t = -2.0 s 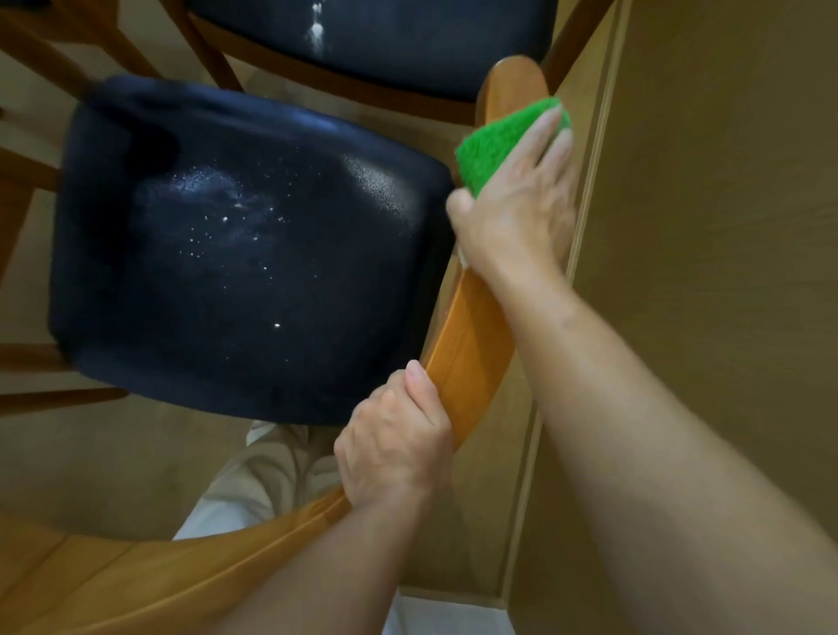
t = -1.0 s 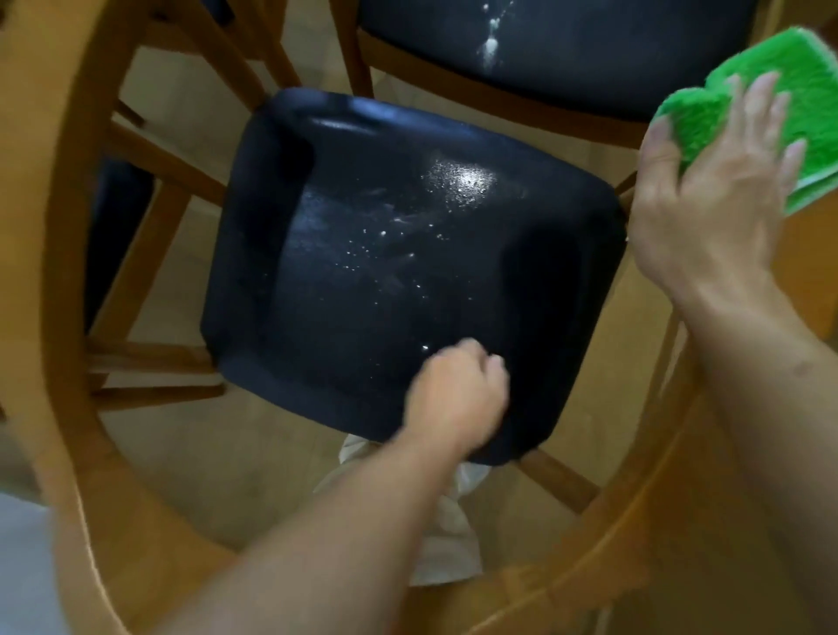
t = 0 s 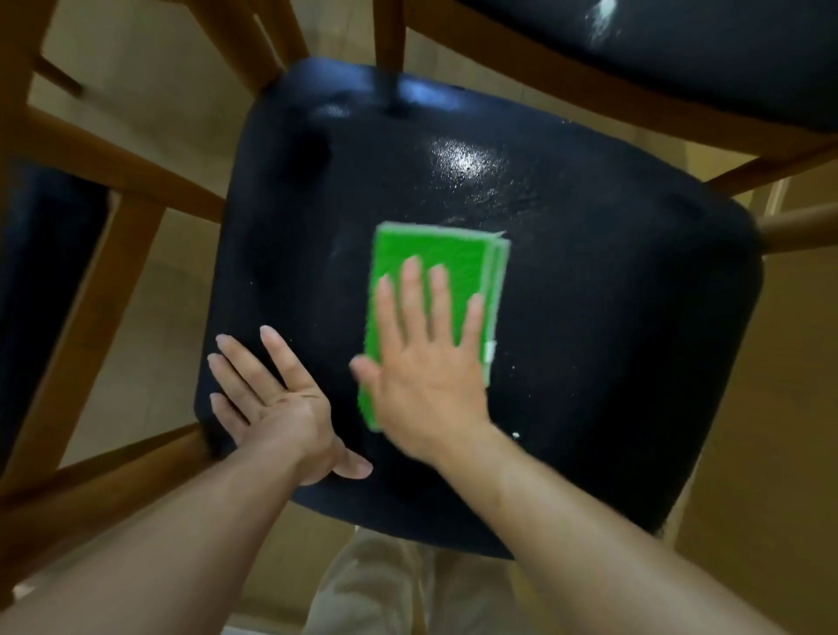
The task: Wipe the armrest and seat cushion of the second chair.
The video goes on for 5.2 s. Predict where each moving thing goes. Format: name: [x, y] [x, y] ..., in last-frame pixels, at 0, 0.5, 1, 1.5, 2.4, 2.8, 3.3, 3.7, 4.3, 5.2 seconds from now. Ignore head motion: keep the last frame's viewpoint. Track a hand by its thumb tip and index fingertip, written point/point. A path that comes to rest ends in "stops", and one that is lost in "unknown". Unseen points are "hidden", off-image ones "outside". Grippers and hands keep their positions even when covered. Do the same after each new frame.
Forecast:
green cleaning cloth: [432, 321] [530, 195] [404, 413] [428, 209] [463, 235] [451, 451] [524, 186] [510, 458] [496, 347] [322, 294]
left hand: [380, 469]/[247, 332] [380, 476]/[249, 333] [364, 475]/[252, 335] [376, 474]/[252, 334] [376, 475]/[253, 333] [378, 473]/[249, 336] [382, 476]/[251, 336] [388, 480]/[250, 336] [380, 478]/[247, 336] [379, 475]/[241, 339]
right hand: [361, 353]/[393, 279] [469, 188]/[517, 124] [377, 457]/[353, 402] [373, 230]/[389, 167] [413, 253]/[439, 190] [403, 475]/[407, 406] [479, 190]/[504, 125] [453, 489]/[486, 415] [439, 363]/[460, 301] [280, 329]/[256, 280]

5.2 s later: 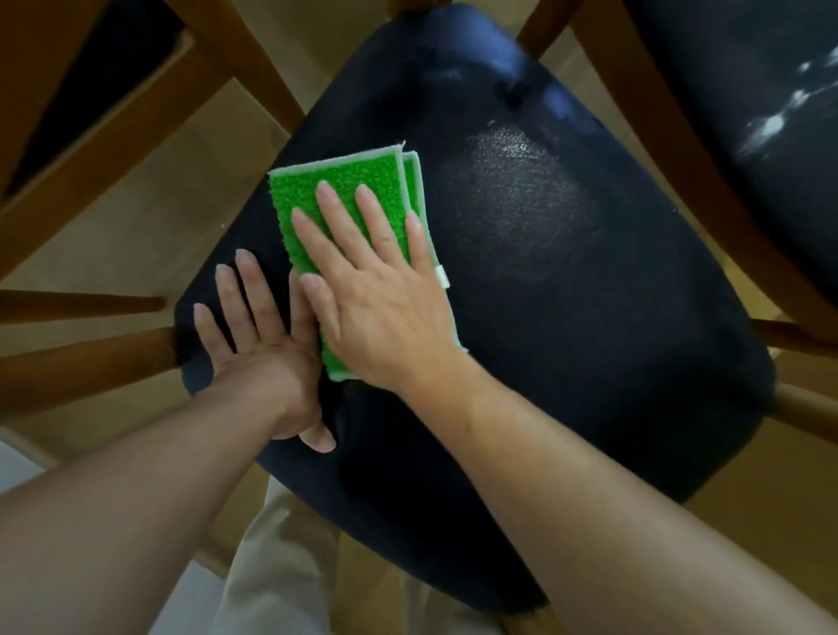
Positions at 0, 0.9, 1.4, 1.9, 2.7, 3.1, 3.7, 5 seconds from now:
green cleaning cloth: [367, 259] [344, 226] [345, 178] [434, 127] [427, 252] [426, 332] [555, 361] [712, 380]
left hand: [338, 459]/[268, 268] [337, 456]/[268, 267] [329, 446]/[281, 276] [347, 424]/[284, 253] [238, 322]/[200, 254] [249, 349]/[209, 279] [365, 382]/[338, 289] [537, 360]/[451, 253]
right hand: [311, 275]/[306, 211] [314, 253]/[293, 198] [278, 197]/[270, 133] [385, 100]/[396, 43] [390, 261]/[398, 194] [375, 341]/[405, 275] [523, 369]/[562, 306] [704, 343]/[747, 308]

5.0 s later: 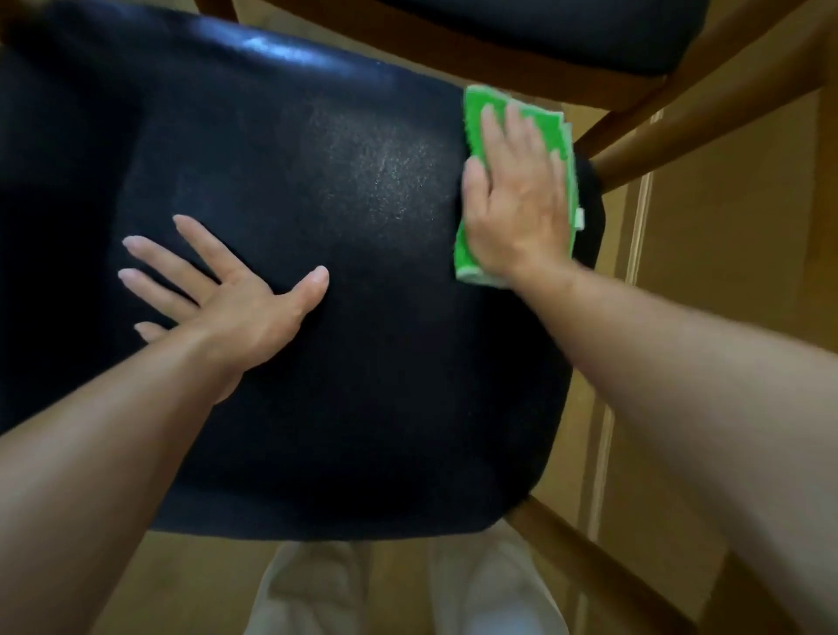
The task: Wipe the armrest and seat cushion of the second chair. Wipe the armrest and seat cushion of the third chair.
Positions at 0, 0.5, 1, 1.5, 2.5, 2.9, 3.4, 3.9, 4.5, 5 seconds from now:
green cleaning cloth: [517, 186] [462, 419] [548, 247] [524, 354] [375, 249] [688, 167] outside outside outside outside
left hand: [334, 264]/[187, 219] [381, 309]/[196, 213] [379, 308]/[202, 214] [344, 307]/[268, 220] [343, 344]/[319, 276] [656, 327]/[755, 205] outside outside outside outside
right hand: [477, 156]/[498, 106] [414, 394]/[473, 353] [555, 206]/[595, 180] [528, 308]/[580, 302] [372, 280]/[357, 233] [680, 176]/[656, 155] outside outside outside outside

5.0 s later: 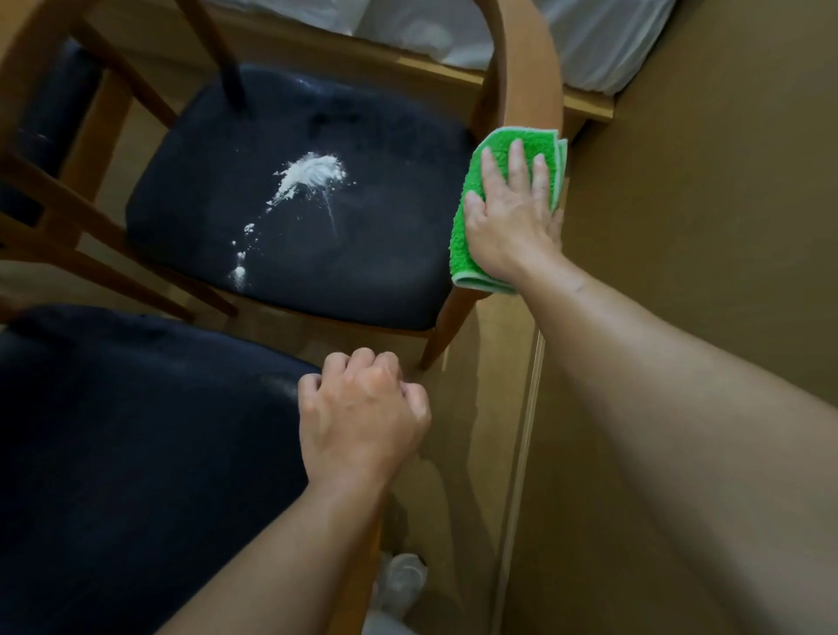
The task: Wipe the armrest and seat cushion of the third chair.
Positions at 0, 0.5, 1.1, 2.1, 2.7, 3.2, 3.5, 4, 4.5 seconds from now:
green cleaning cloth: [508, 207] [496, 230] [519, 175] [535, 213] [540, 101] [534, 90] [518, 37] [531, 121] [530, 133]
left hand: [407, 374]/[400, 385] [414, 391]/[404, 403] [413, 336]/[417, 365] [480, 160]/[486, 195] [490, 156]/[495, 188] [490, 161]/[495, 188] [493, 154]/[495, 188] [495, 148]/[496, 187] [490, 156]/[493, 190]
right hand: [470, 192]/[488, 148] [454, 227]/[469, 179] [480, 177]/[490, 130] [526, 172]/[517, 208] [540, 47]/[535, 81] [510, 61]/[553, 55] [493, 45]/[501, 7] [469, 109]/[487, 155] [470, 126]/[488, 169]

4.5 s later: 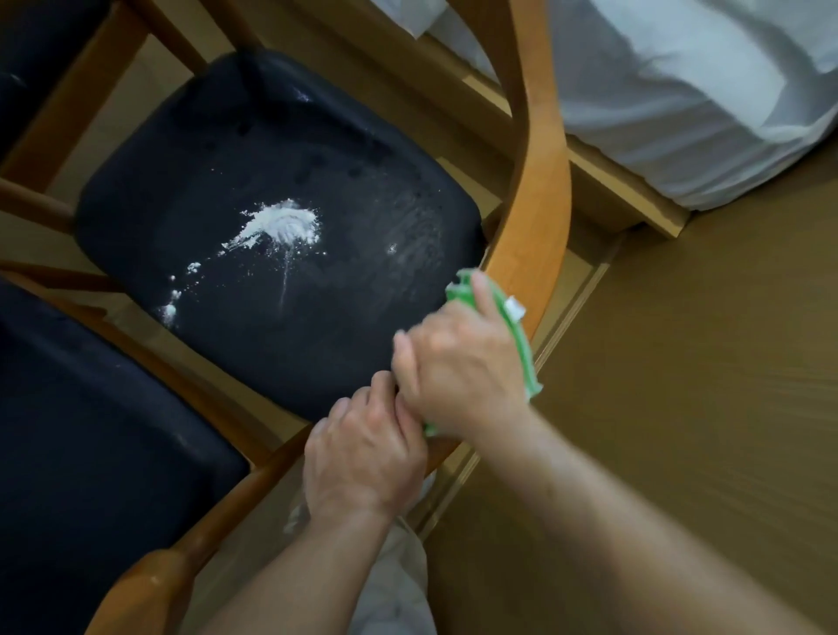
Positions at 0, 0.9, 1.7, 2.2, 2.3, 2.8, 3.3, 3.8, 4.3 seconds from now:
green cleaning cloth: [482, 351] [509, 331] [535, 193] [539, 183] [531, 145] [535, 164] [522, 77] [544, 189] outside
left hand: [406, 384]/[407, 403] [433, 322]/[436, 356] [510, 244]/[497, 274] [517, 242]/[501, 269] [515, 240]/[503, 270] [508, 251]/[494, 281] [521, 262]/[511, 289] [504, 221]/[501, 264] [508, 93]/[524, 130]
right hand: [408, 326]/[426, 359] [506, 308]/[523, 304] [547, 144]/[533, 164] [540, 136]/[545, 146] [523, 91]/[532, 109] [512, 135]/[540, 140] [494, 48]/[534, 51] [544, 159]/[537, 169] outside

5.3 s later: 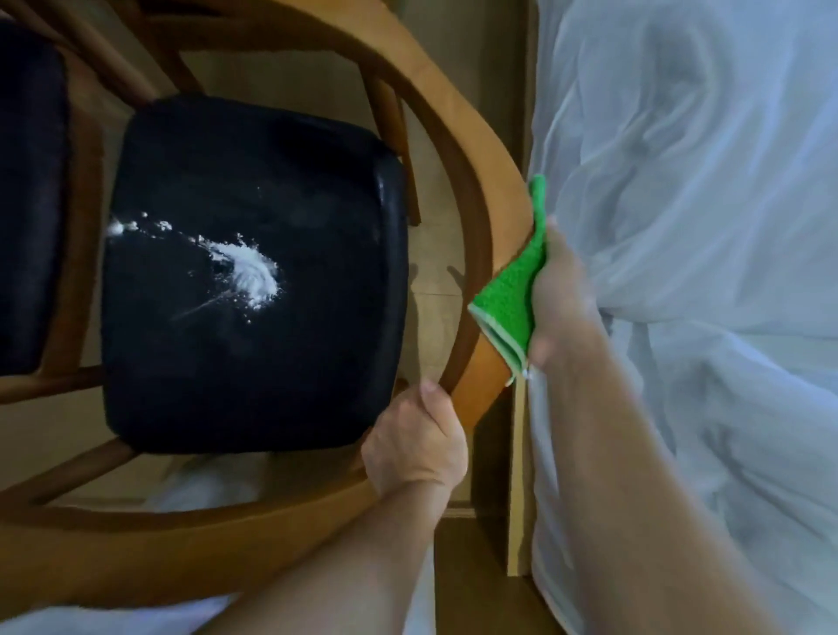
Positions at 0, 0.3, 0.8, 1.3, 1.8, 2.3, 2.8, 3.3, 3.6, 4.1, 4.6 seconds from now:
green cleaning cloth: [513, 291] [498, 219] [509, 293] [482, 354] [486, 188] [487, 216] [493, 288] [488, 181] [508, 246] [475, 173] [473, 166]
left hand: [424, 368]/[448, 407] [422, 378]/[444, 396] [422, 370]/[444, 404] [424, 371]/[445, 399] [413, 371]/[440, 398] [415, 381]/[438, 405] [453, 417]/[442, 414] [415, 375]/[440, 400] [418, 373]/[441, 398] [472, 185]/[479, 219] [495, 171]/[469, 185]
right hand: [535, 213]/[491, 236] [501, 156]/[495, 175] [527, 201]/[488, 243] [543, 272]/[495, 314] [432, 259]/[438, 242] [456, 273]/[442, 242] [425, 372]/[435, 307] [466, 103]/[466, 154] [494, 165]/[480, 229] [444, 107]/[465, 132] [455, 119]/[460, 187]

